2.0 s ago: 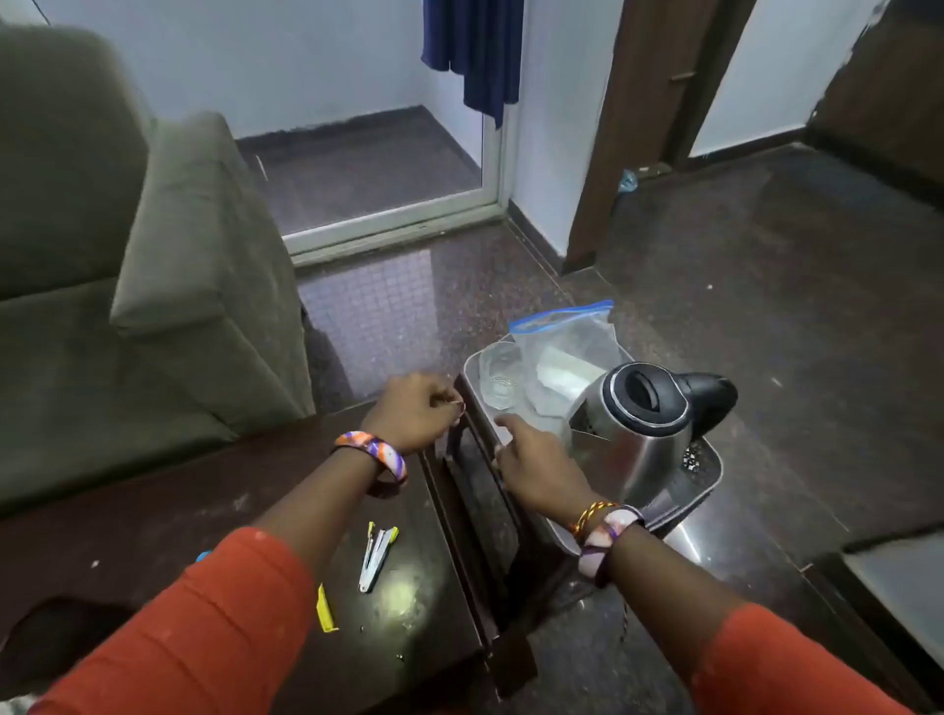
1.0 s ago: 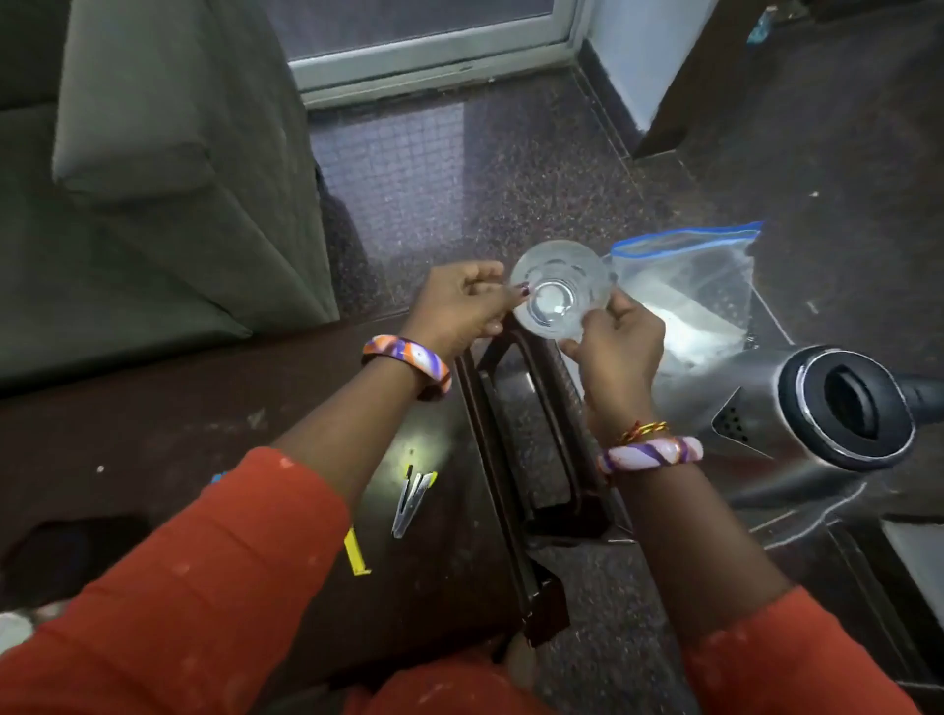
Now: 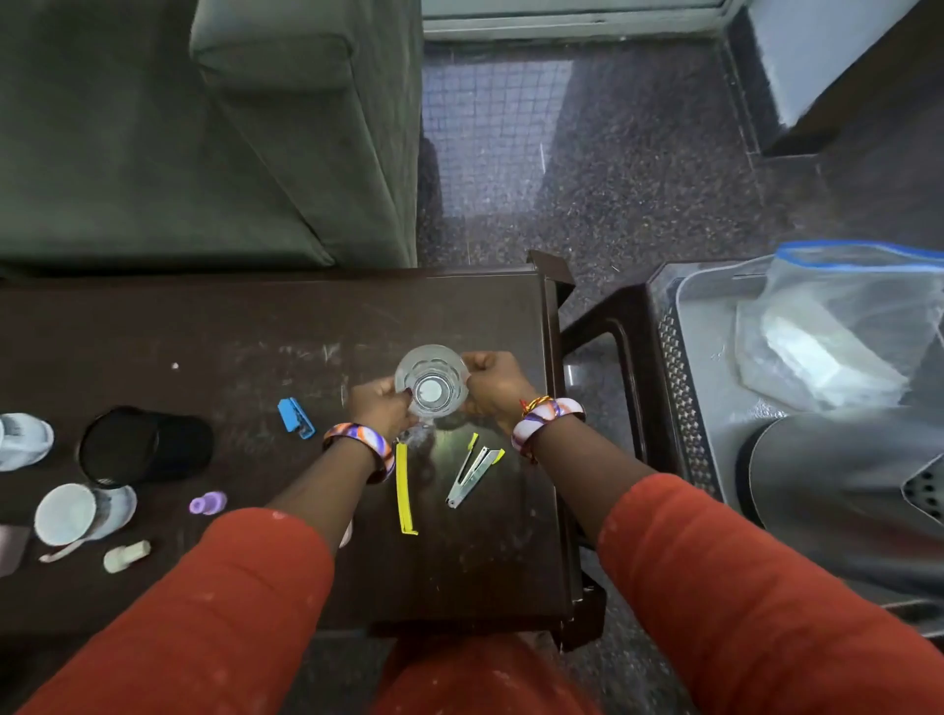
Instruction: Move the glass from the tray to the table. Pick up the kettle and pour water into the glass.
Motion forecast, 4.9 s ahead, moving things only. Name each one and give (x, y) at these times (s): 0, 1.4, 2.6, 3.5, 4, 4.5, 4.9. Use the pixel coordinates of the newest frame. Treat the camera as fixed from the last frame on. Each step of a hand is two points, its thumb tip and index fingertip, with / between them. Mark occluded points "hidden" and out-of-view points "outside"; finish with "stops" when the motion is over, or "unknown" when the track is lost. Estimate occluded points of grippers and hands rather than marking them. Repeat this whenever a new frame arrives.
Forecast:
clear drinking glass: (432, 380) (472, 470) (472, 470) (423, 382) stops
steel electric kettle: (853, 494) (872, 468) (812, 404) (552, 397) (536, 395) (536, 392) (548, 402)
left hand: (407, 396)/(408, 384) outside (484, 391)/(466, 342) (445, 419)/(390, 349) (445, 410)/(400, 349) stops
right hand: (454, 391)/(441, 377) outside outside (496, 350)/(490, 313) (426, 337)/(428, 311) (401, 322)/(405, 309) (414, 329)/(427, 332)

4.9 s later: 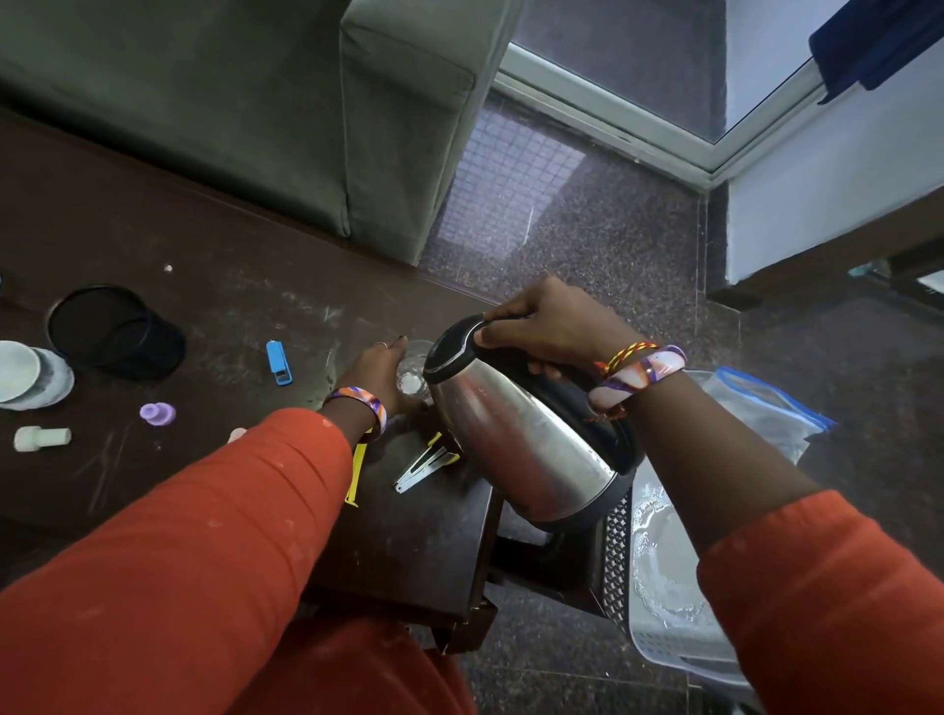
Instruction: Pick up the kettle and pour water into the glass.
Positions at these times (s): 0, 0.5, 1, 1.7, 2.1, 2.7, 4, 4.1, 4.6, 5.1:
clear drinking glass: (413, 370) (417, 373) (419, 372) (419, 373) (418, 372) (419, 372) (426, 384) stops
steel electric kettle: (524, 425) (532, 432) (533, 433) (534, 429) (533, 427) (534, 430) (531, 429) (544, 432) (784, 522) (756, 548)
left hand: (433, 406)/(405, 340) (432, 404)/(399, 335) (432, 406)/(399, 334) (430, 406)/(399, 333) (430, 406)/(399, 333) (430, 407)/(399, 334) (428, 349)/(407, 334) (453, 340)/(457, 364) (835, 423)/(805, 470) (787, 530)/(802, 577)
right hand: (476, 326)/(475, 331) (485, 331)/(486, 338) (486, 331)/(491, 340) (479, 330)/(486, 339) (479, 327)/(488, 336) (479, 331)/(485, 338) (581, 416)/(579, 356) (619, 455)/(632, 371) outside (942, 697)/(942, 634)

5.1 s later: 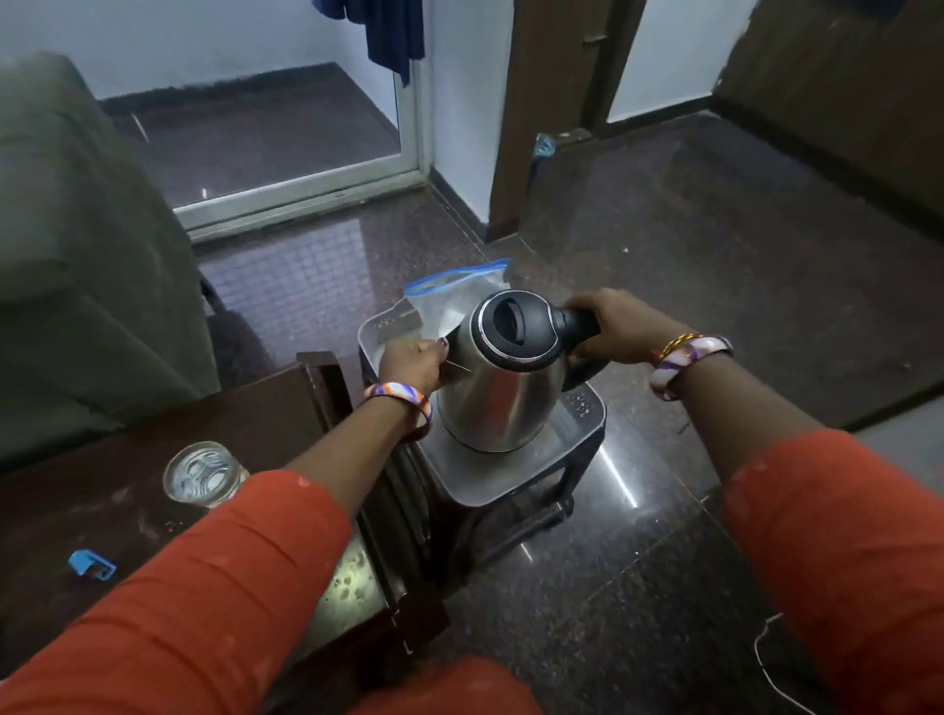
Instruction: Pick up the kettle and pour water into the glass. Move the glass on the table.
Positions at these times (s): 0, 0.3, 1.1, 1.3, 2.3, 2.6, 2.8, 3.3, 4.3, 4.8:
clear drinking glass: (205, 476) (205, 476) (205, 476) (205, 476) (215, 472) (210, 471) (160, 480) (1, 577) (5, 609) outside
steel electric kettle: (506, 372) (508, 396) (510, 418) stops
left hand: (446, 347)/(451, 366) (451, 372)/(455, 383) (382, 391)/(387, 402) (274, 426)/(277, 432) (177, 501)/(193, 480) (170, 500)/(181, 478) (122, 513)/(133, 491) outside outside outside
right hand: (576, 356)/(561, 323) (582, 372)/(562, 345) (462, 343)/(442, 320) (329, 368)/(319, 362) (222, 486)/(230, 471) (225, 475)/(229, 466) (172, 478)/(172, 479) (19, 557)/(16, 564) (18, 611)/(41, 580) outside/(50, 592)

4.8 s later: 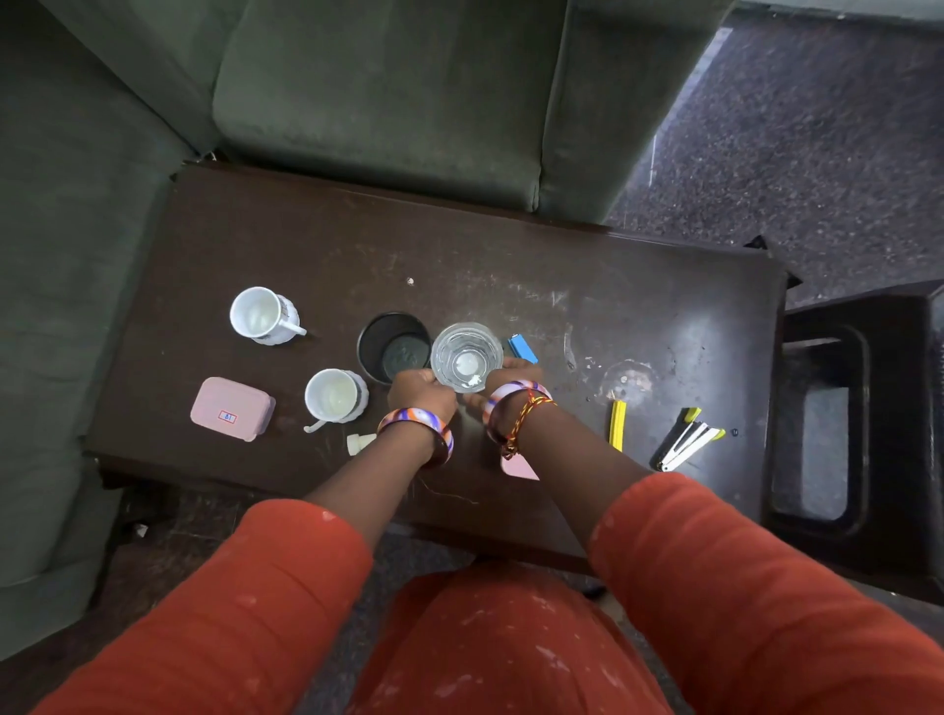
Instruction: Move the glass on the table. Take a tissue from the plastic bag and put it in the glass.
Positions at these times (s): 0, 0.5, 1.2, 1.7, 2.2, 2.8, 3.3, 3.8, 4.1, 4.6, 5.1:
clear zip bag with blue seal: outside outside outside outside outside outside outside (546, 22) (233, 149) (168, 349) (211, 306)
white folded tissues: outside outside outside outside outside outside outside outside (560, 254) (446, 287) (410, 309)
left hand: (453, 391)/(464, 390) (511, 397)/(506, 406) outside outside outside outside outside outside (33, 142)/(89, 96) (31, 381)/(66, 355) (106, 308)/(140, 300)
right hand: (475, 378)/(503, 367) (531, 393)/(517, 405) outside outside outside outside outside outside/(844, 18) (587, 322)/(558, 237) (424, 325)/(432, 287) (380, 340)/(410, 316)

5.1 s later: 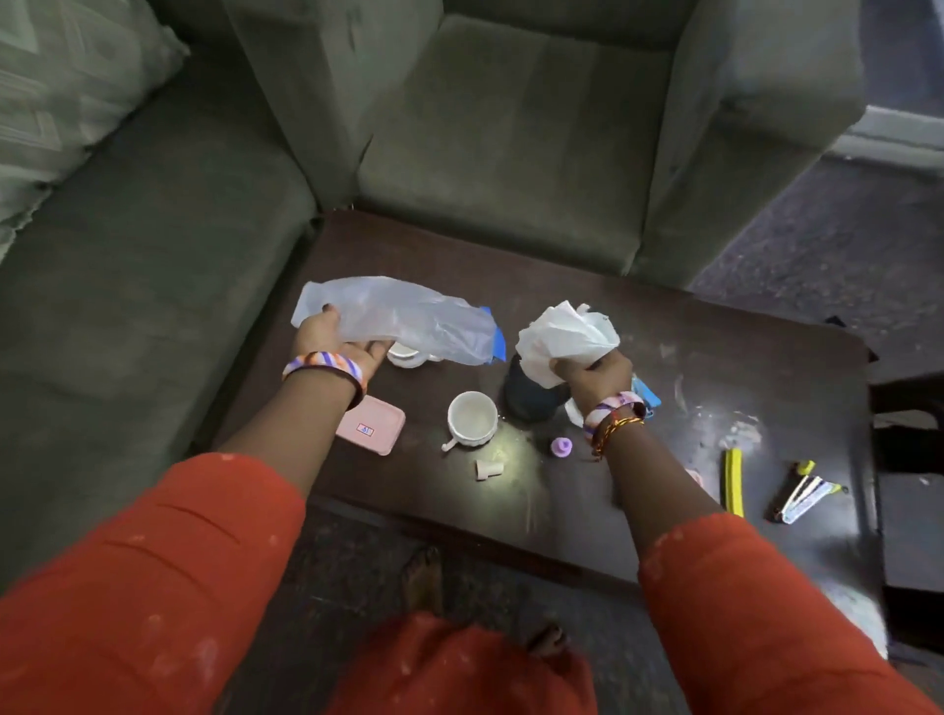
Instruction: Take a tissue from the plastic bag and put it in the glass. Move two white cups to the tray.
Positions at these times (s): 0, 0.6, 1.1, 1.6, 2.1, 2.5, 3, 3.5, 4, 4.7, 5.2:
clear zip bag with blue seal: (401, 318) (397, 319) (496, 270) (559, 217) (668, 222) (702, 310) (818, 385) (785, 375) (742, 401) stops
white folded tissues: (563, 341) (545, 371) stops
left hand: (341, 306)/(351, 306) (341, 294)/(350, 299) (383, 274)/(418, 270) (389, 150)/(530, 203) (550, 224)/(593, 213) (580, 175)/(624, 168) (734, 348)/(766, 304) (759, 335)/(730, 310) (698, 351)/(684, 346) (350, 372)/(355, 360) (408, 363)/(411, 320)
right hand: (553, 361)/(571, 345) (566, 373)/(588, 348) (526, 281)/(551, 226) (658, 177)/(672, 222) (770, 291)/(808, 265) (847, 335)/(881, 340) outside/(870, 392) (840, 412)/(853, 394) (807, 400)/(838, 390) (477, 406)/(468, 384) (462, 439)/(463, 426)

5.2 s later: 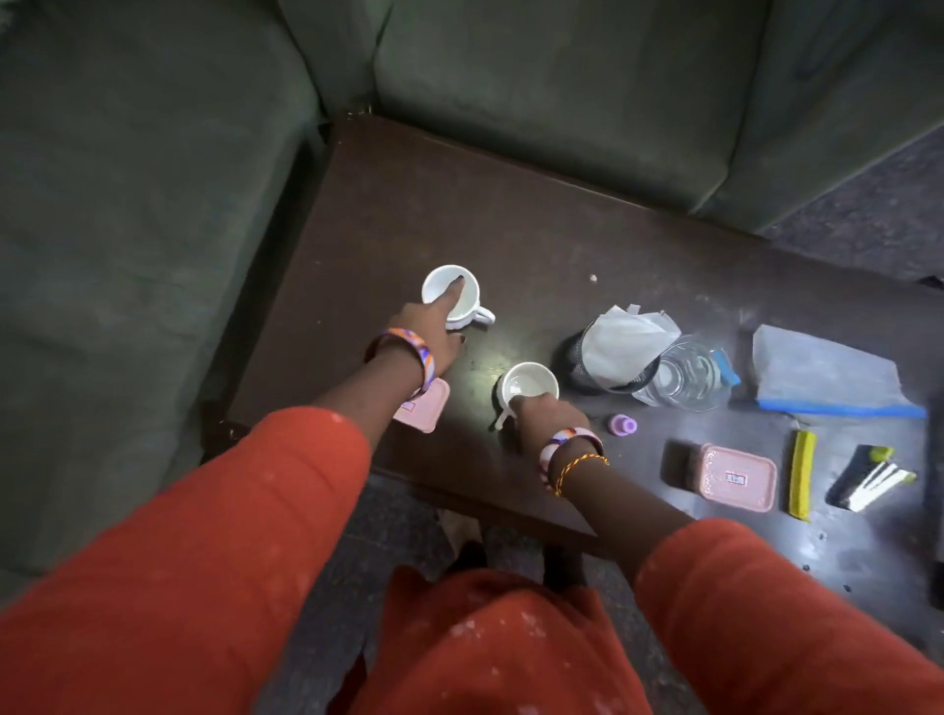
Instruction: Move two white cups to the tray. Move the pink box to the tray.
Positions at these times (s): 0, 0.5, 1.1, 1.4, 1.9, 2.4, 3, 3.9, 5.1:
white cup: (453, 296) (502, 198) outside outside outside outside outside hidden hidden
white cup: (528, 391) (642, 359) outside outside outside outside outside hidden hidden
pink lidded box: (423, 405) (423, 405) hidden hidden hidden hidden hidden (414, 393) (468, 374)
pink lidded box: (733, 478) (733, 478) (733, 478) (733, 478) (733, 478) (733, 478) (733, 478) (648, 459) hidden
left hand: (460, 332)/(461, 277) (527, 236)/(499, 244) outside outside outside outside outside/(920, 327) (443, 408)/(419, 394) (445, 388)/(443, 360)
right hand: (521, 421)/(518, 402) (654, 404)/(632, 397) outside outside outside outside outside (646, 494)/(655, 424) (485, 371)/(493, 359)

